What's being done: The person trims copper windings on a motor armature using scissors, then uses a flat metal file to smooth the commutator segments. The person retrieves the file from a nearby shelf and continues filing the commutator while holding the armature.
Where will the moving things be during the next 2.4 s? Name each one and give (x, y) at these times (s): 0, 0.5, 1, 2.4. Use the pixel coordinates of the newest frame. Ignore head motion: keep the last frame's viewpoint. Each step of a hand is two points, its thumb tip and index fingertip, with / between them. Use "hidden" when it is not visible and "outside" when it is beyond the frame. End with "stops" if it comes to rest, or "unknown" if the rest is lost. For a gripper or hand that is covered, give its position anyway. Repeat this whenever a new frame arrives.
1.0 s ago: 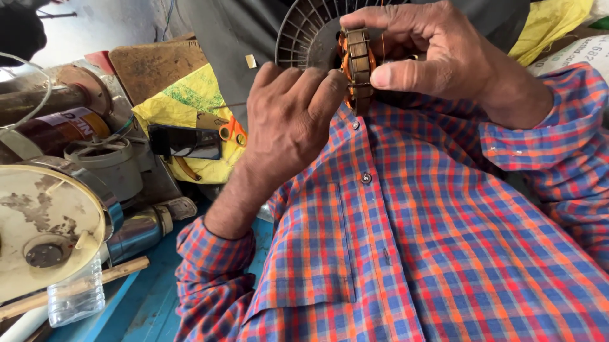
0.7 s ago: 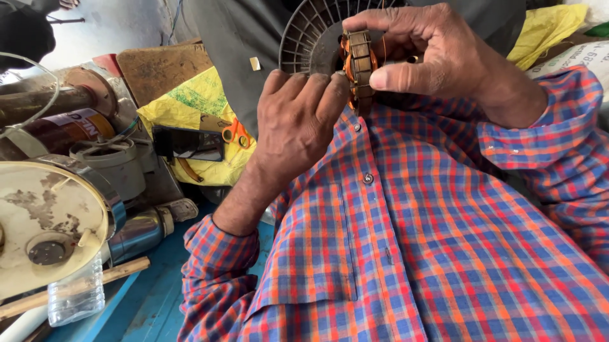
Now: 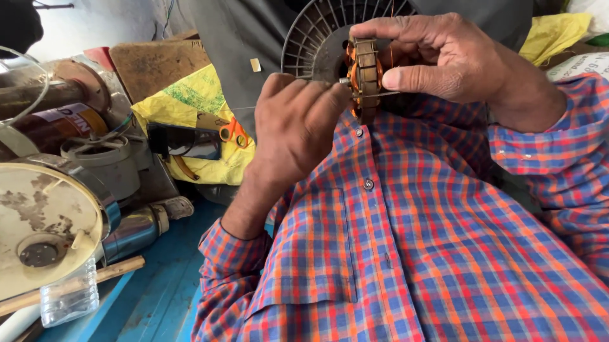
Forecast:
flat metal file: (369, 94) (339, 64) (354, 62) (334, 76)
left hand: (345, 101)/(345, 87) (342, 91)/(334, 78) (359, 98)/(351, 83) (321, 90)/(319, 75)

